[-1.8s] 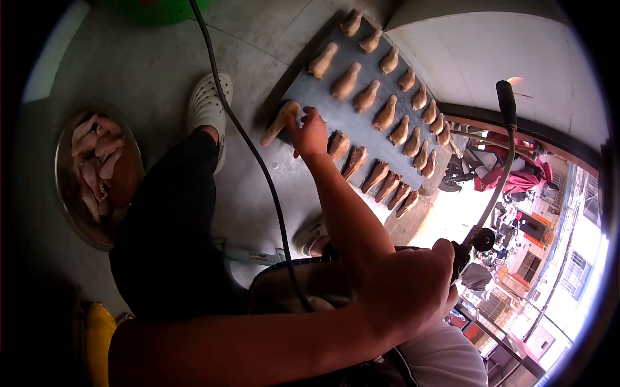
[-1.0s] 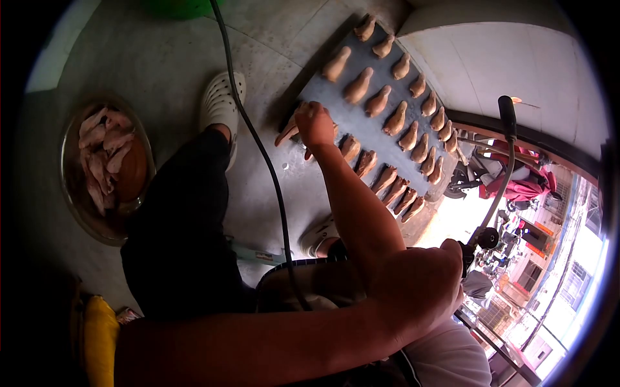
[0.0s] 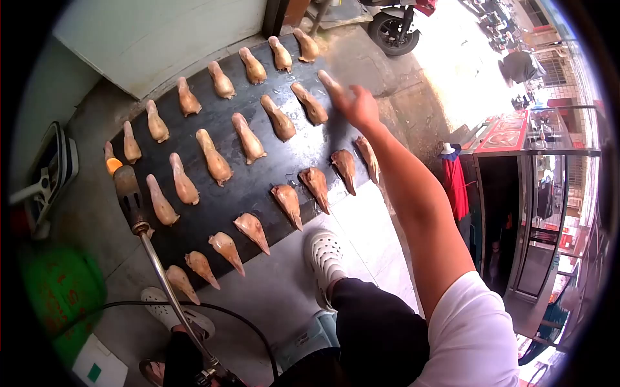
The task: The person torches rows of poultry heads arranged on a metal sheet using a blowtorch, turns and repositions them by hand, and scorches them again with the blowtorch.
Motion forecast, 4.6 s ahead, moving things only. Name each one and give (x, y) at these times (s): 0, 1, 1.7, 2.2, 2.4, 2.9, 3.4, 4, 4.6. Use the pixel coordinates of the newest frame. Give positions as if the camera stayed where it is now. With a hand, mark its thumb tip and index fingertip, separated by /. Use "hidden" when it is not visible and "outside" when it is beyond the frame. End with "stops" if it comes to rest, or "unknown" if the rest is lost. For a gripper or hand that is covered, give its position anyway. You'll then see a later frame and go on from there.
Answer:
poultry head: (214, 158) (214, 158) (214, 158) (214, 158) (214, 158) (214, 158) (214, 158) (207, 146) (215, 144)
left hand: outside/(238, 375) (247, 376)/(234, 366) (244, 380)/(232, 371) (244, 379)/(234, 374) (242, 382)/(232, 377) (244, 385)/(230, 375) (244, 385)/(230, 376) (244, 385)/(231, 379) outside/(224, 384)
right hand: (342, 97)/(352, 88) (332, 107)/(341, 92) (315, 113)/(319, 104) (284, 124)/(287, 108) (285, 131)/(290, 116) (280, 129)/(282, 111) (255, 149)/(260, 137) (213, 176)/(217, 159) (215, 169)/(216, 158)

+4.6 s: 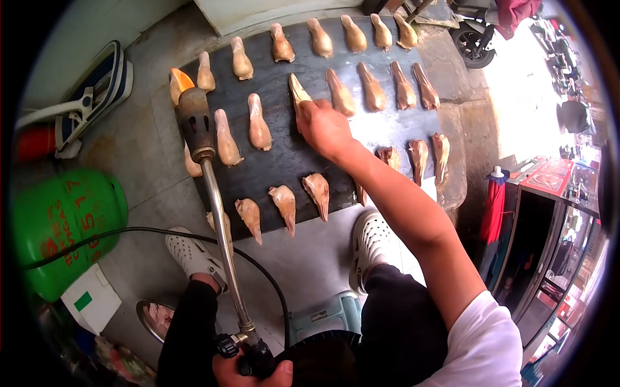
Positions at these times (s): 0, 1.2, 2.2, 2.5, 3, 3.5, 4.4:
blowtorch: (246, 329) outside outside outside outside outside outside
poultry head: (217, 225) (217, 225) (224, 232) (223, 236) (221, 228) stops
left hand: (290, 366)/(266, 351) outside outside outside outside outside outside
right hand: (301, 121)/(304, 110) (250, 135)/(257, 116) (217, 230)/(209, 217) (215, 234)/(206, 222) (226, 138)/(241, 128) (211, 152)/(219, 131) (187, 167)/(189, 155)

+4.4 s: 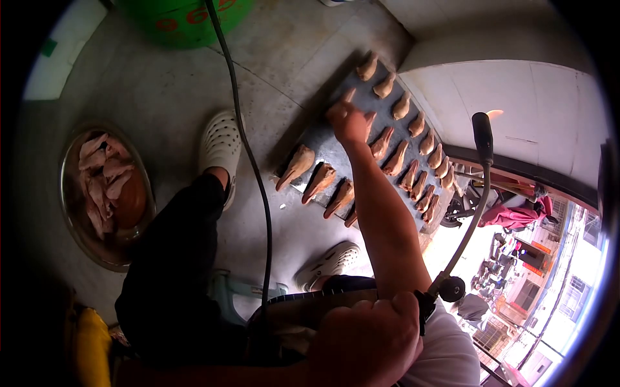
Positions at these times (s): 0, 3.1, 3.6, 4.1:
blowtorch: (438, 284) hidden hidden (358, 170)

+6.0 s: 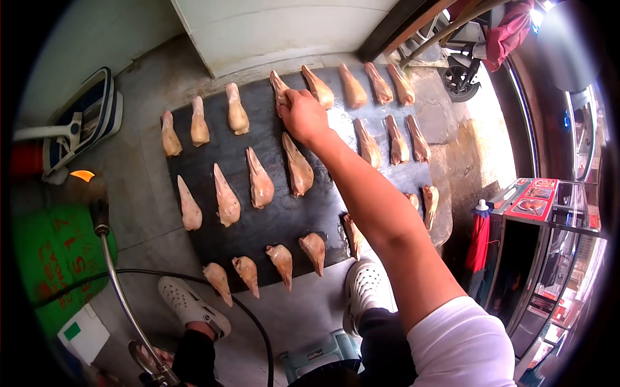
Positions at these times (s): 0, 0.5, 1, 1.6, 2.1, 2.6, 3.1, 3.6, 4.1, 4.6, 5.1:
blowtorch: (158, 365) (162, 368) (163, 380) (155, 383) (153, 384) outside outside outside outside outside outside
poultry head: (199, 122) (199, 122) (199, 122) (201, 115) (204, 112) (210, 114) stops
left hand: outside/(193, 382) outside/(189, 383) outside outside outside outside outside outside outside outside outside
right hand: (281, 107)/(287, 98) (231, 119)/(239, 108) (239, 116)/(244, 107) (202, 128)/(208, 117) (192, 131)/(202, 118) (169, 142)/(176, 125) (166, 145)/(170, 130) (220, 303)/(208, 298) (230, 301)/(228, 294) (270, 371)/(269, 363) outside

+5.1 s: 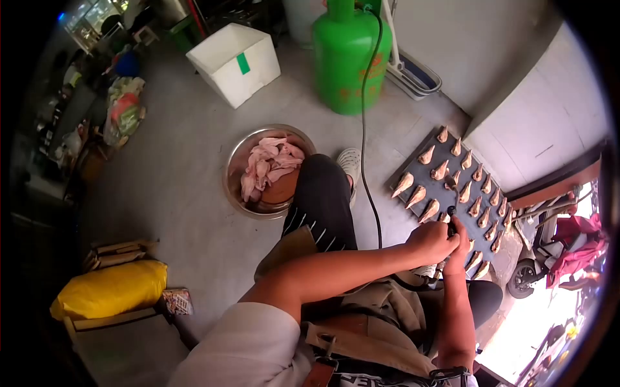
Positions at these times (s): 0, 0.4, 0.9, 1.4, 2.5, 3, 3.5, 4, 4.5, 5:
blowtorch: (452, 215) (450, 196) (448, 191) (439, 193) (420, 132) (421, 142) (421, 135) (378, 129) (369, 126) (368, 126)
left hand: (457, 235)/(442, 241) (451, 192)/(438, 191) (449, 191)/(439, 192) (440, 187)/(427, 192) (415, 139)/(416, 151) (420, 140)/(420, 157) (422, 151)/(421, 172) (429, 212)/(423, 235) (439, 188)/(441, 216) (434, 184)/(437, 211)
right hand: (449, 231)/(454, 216) (444, 208)/(453, 204) (447, 201)/(455, 203) (439, 207)/(453, 203) (423, 134)/(426, 125) (424, 146)/(428, 135) (423, 139)/(427, 129) (376, 133)/(377, 130) (365, 128)/(372, 128) (366, 122)/(374, 125)

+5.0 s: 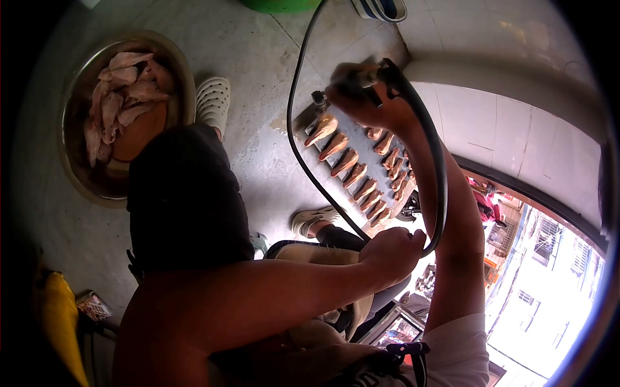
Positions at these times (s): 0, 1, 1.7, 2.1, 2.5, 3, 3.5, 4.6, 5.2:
blowtorch: (341, 91) (335, 97) (347, 101) (352, 102) (368, 117) (368, 121) (366, 126) (374, 127) (395, 146)
left hand: (418, 235)/(404, 255) (421, 238)/(403, 259) (417, 244)/(400, 257) (416, 246)/(401, 262) (417, 249)/(402, 265) (417, 258)/(401, 266) (417, 259)/(400, 268) (416, 259)/(401, 269) (415, 256)/(390, 273)
right hand: (339, 82)/(353, 94) (324, 106)/(329, 104) (335, 110)/(339, 104) (342, 106)/(348, 101) (359, 122)/(362, 114) (360, 125)/(366, 120) (356, 128)/(363, 127) (365, 128)/(370, 125) (393, 149)/(396, 144)

